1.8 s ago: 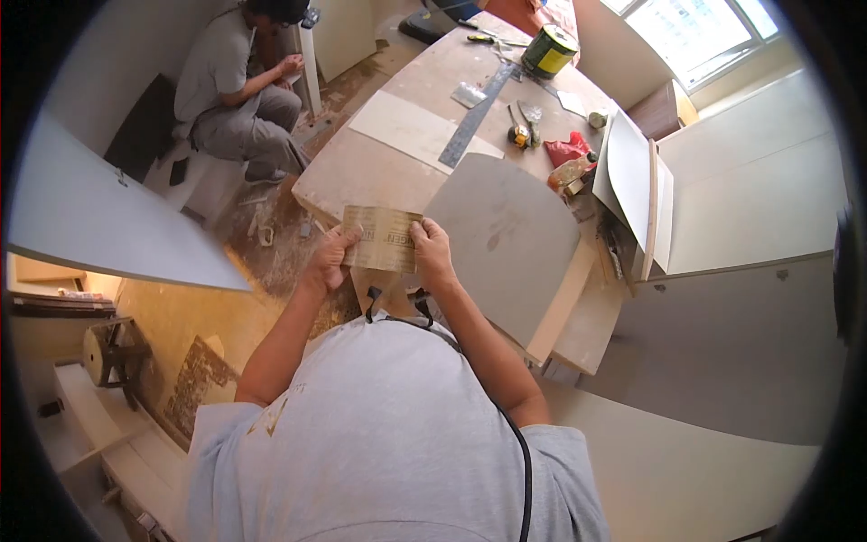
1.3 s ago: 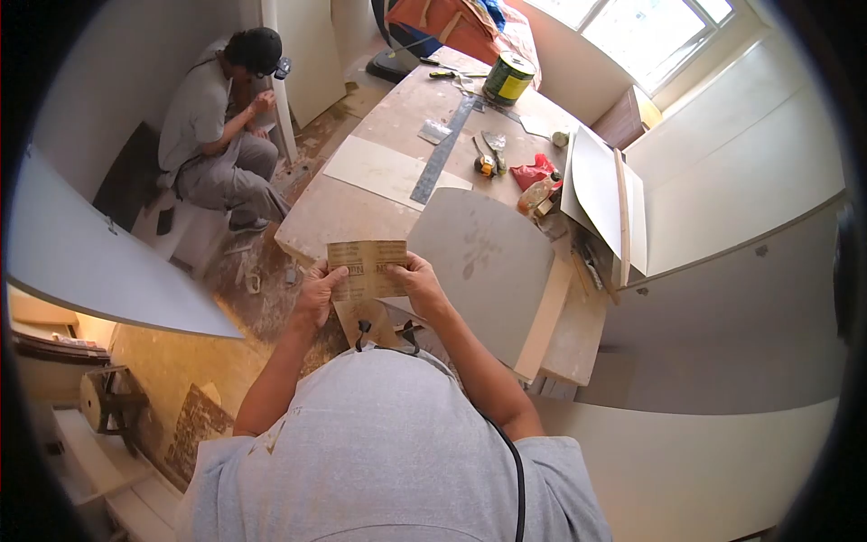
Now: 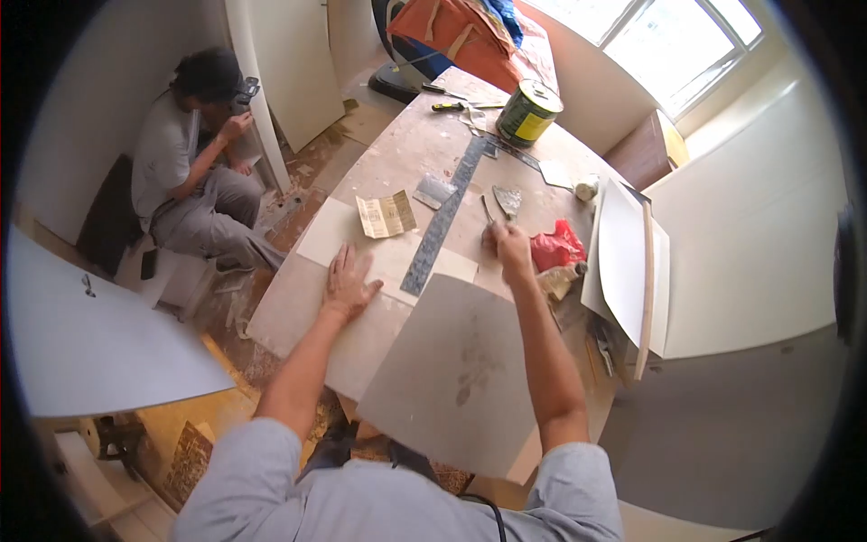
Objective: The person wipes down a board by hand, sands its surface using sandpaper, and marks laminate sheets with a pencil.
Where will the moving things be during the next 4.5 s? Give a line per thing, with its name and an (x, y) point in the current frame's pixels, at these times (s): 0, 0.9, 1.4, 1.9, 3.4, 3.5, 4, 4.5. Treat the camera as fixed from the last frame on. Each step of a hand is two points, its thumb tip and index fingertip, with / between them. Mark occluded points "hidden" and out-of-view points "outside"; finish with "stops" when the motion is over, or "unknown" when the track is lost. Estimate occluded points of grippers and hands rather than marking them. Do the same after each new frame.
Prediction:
dark folded sandpaper pad: (488, 148) (488, 148) (491, 148) (509, 166) (509, 409) (517, 411) (527, 428) (551, 428)
grey-backed white laminate sheet: (454, 373) (454, 373) (454, 373) (454, 373) (454, 373) (474, 382) (478, 389) (503, 415)
left hand: (382, 279)/(371, 248) (386, 279)/(371, 249) (384, 280)/(370, 251) (384, 278)/(371, 249) (379, 386)/(367, 366) (379, 403)/(362, 382) (380, 405)/(364, 394) (416, 439)/(394, 420)
right hand: (494, 217)/(485, 226) (508, 151)/(506, 157) (489, 146)/(497, 154) (521, 164)/(519, 166) (526, 405)/(525, 395) (535, 408)/(534, 401) (543, 427)/(542, 416) (536, 425)/(556, 408)

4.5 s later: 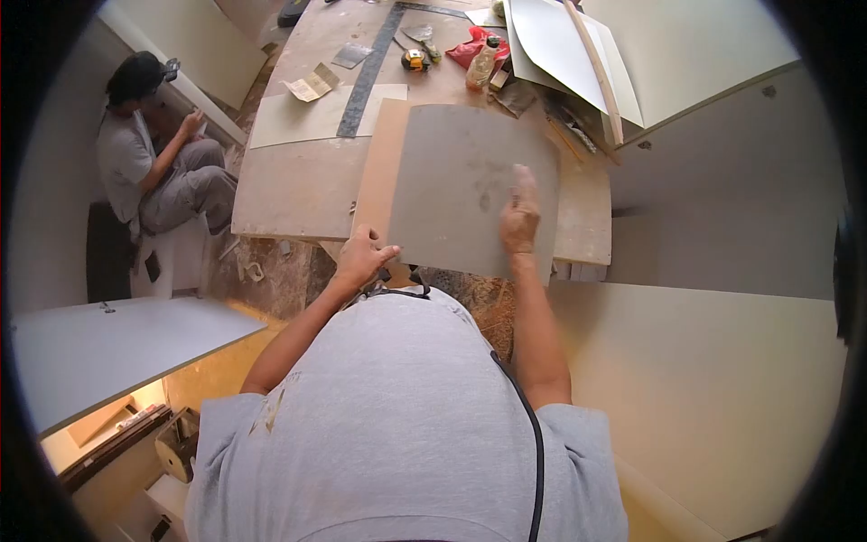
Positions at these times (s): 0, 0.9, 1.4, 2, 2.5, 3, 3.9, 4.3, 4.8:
dark folded sandpaper pad: (522, 180) (450, 127) (437, 110) (500, 148) (523, 138) (490, 138) (377, 182) (492, 182) (517, 217)
grey-backed white laminate sheet: (474, 192) (468, 193) (471, 189) (474, 197) (447, 187) (446, 187) (453, 178) stops
left hand: (395, 244)/(371, 236) (397, 267)/(398, 235) (397, 264)/(397, 233) (398, 264)/(405, 231) (368, 261)/(375, 226) (371, 260)/(377, 226) (375, 256)/(378, 226) (362, 275)/(366, 240) (351, 266)/(361, 243)
right hand: (510, 188)/(520, 162) (439, 142)/(440, 119) (418, 120)/(424, 100) (478, 151)/(491, 132) (499, 135)/(511, 119) (477, 142)/(481, 123) (386, 195)/(386, 171) (469, 187)/(476, 170) (493, 220)/(507, 201)

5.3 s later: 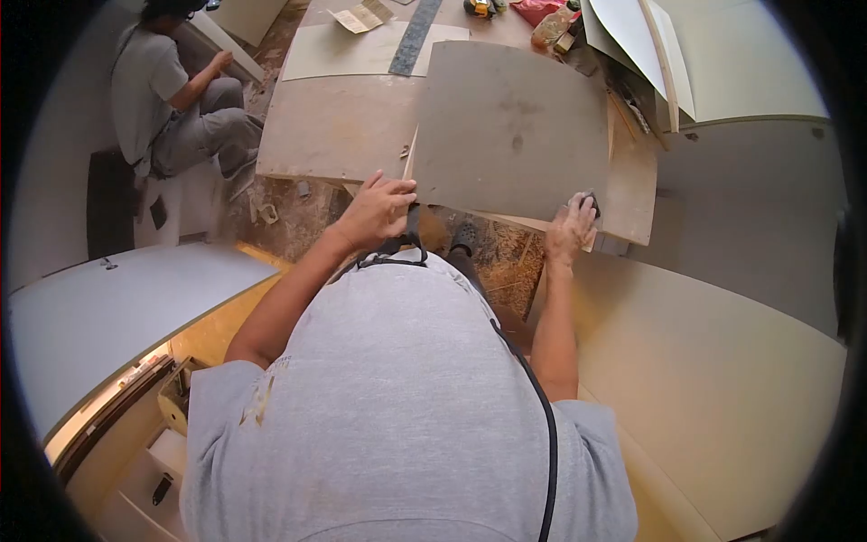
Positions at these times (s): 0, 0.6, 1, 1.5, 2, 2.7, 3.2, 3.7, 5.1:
dark folded sandpaper pad: (584, 207) (558, 192) (421, 184) (498, 186) (540, 188) (581, 137) (500, 63) (427, 60) (669, 186)
grey-backed white laminate sheet: (512, 131) (516, 133) (521, 131) (526, 138) (510, 133) (499, 129) (495, 127) (485, 126) outside
left hand: (394, 210)/(413, 190) (467, 147)/(482, 101) (472, 143)/(484, 102) (464, 141)/(485, 101) (431, 144)/(453, 98) (433, 160)/(445, 120) (450, 229)/(466, 174) (445, 211)/(464, 175) unknown
right hand: (553, 201)/(567, 183) (535, 200)/(545, 178) (420, 218)/(414, 186) (480, 208)/(483, 186) (526, 206)/(537, 182) (554, 135)/(563, 120) (472, 71)/(479, 57) (419, 84)/(407, 68) (672, 186)/(673, 175)

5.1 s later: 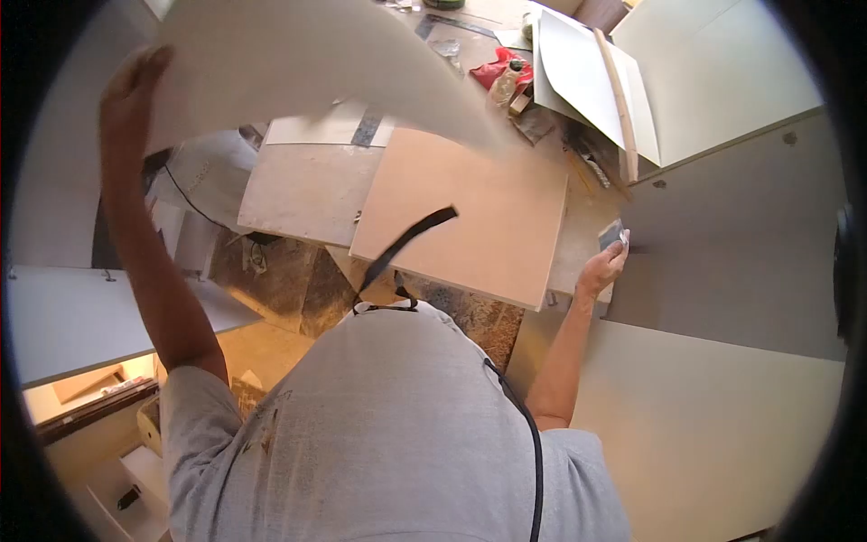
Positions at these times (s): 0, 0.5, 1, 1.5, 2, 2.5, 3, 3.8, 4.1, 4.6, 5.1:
dark folded sandpaper pad: (612, 237) (460, 142) (561, 202) (478, 252) (365, 244) (614, 249) (579, 255) stops
grey-backed white laminate sheet: (298, 68) (213, 200) (209, 224) (233, 159) (223, 144) (245, 170) (447, 119) (449, 224) (438, 226) (445, 224) (435, 221)
left hand: (161, 54)/(166, 47) (131, 263)/(139, 281) (134, 281)/(145, 289) (136, 215)/(144, 222) (132, 213)/(141, 217) (150, 174)/(161, 174) (286, 76)/(280, 71) (420, 244)/(428, 207) (404, 240)/(409, 206) (409, 240)/(411, 208) (427, 227)/(428, 190)
right hand: (618, 237)/(623, 226) (433, 146)/(437, 140) (548, 183)/(553, 177) (452, 264)/(458, 243) (353, 276)/(349, 252) (605, 240)/(622, 228) (654, 221)/(621, 208) (453, 212)/(477, 190) (466, 190)/(480, 172) (362, 166)/(365, 140) (499, 230)/(529, 214)

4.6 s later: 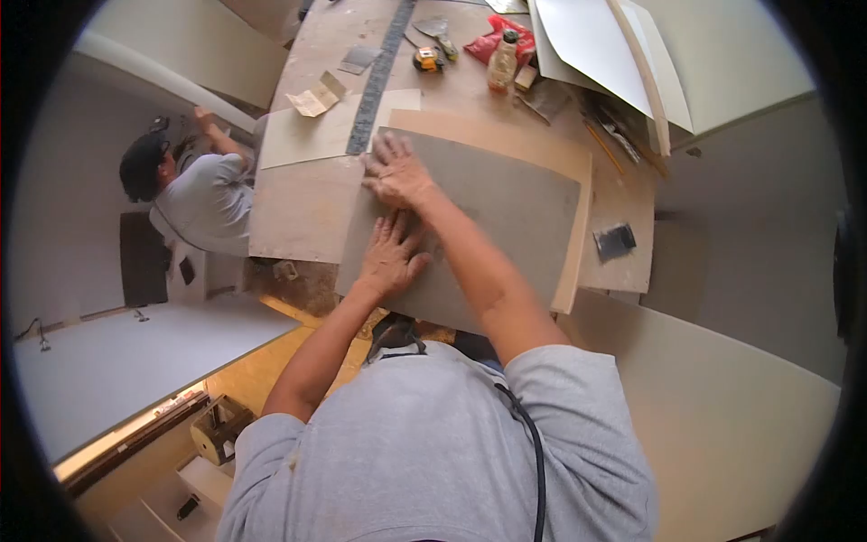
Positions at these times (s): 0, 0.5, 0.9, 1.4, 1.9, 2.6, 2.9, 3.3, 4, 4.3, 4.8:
grey-backed white laminate sheet: (463, 230) (452, 230) (451, 229) (451, 234) (446, 233) (439, 234) (428, 238) (431, 231) (463, 233) (450, 229) (429, 184)
left hand: (427, 253)/(424, 218) (443, 240)/(439, 199) (333, 241)/(308, 213) (405, 301)/(403, 256) (391, 311)/(407, 288) (352, 278)/(348, 272) (345, 284)/(344, 277) (348, 287)/(353, 280) (347, 277)/(357, 281) (340, 280)/(351, 276) (261, 211)/(260, 203)
right hand: (366, 180)/(364, 149) (523, 230)/(554, 209) (528, 231)/(558, 208) (528, 226)/(559, 206) (529, 223)/(559, 204) (526, 222)/(554, 202) (389, 250)/(394, 212) (427, 166)/(454, 141) (589, 296)/(614, 289) (513, 344)/(539, 315) (671, 285)/(669, 279)

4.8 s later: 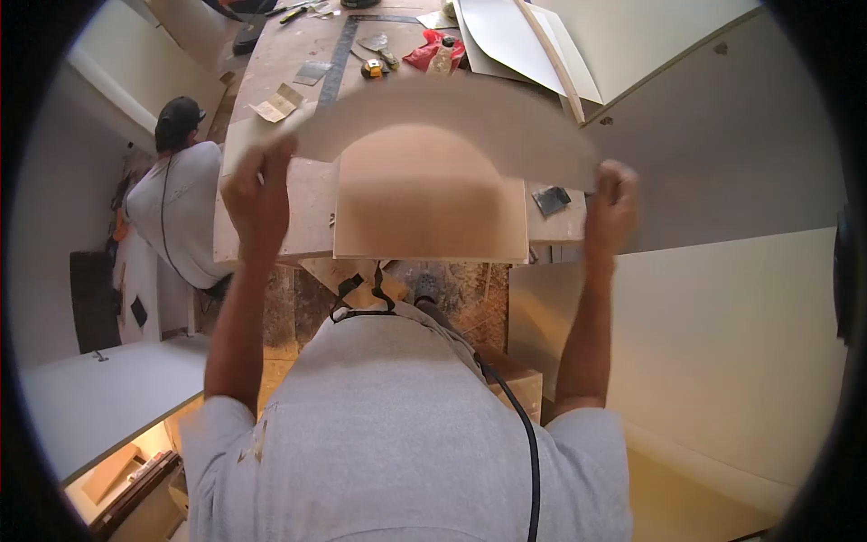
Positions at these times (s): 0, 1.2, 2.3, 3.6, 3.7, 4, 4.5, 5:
grey-backed white laminate sheet: (436, 106) (434, 183) (424, 185) (435, 180) (438, 179) (437, 181) (432, 182) (430, 184)
left hand: (288, 142)/(281, 143) (344, 158)/(332, 160) (342, 156)/(338, 165) (365, 120)/(353, 108) (366, 121)/(355, 110) (368, 121)/(359, 107) (391, 205)/(367, 166) (387, 236)/(358, 186)
right hand: (606, 163)/(603, 164) (517, 153)/(518, 156) (516, 151)/(516, 153) (506, 147)/(516, 142) (507, 146)/(515, 142) (504, 146)/(512, 142) (504, 148)/(510, 143) (490, 162)/(500, 150)

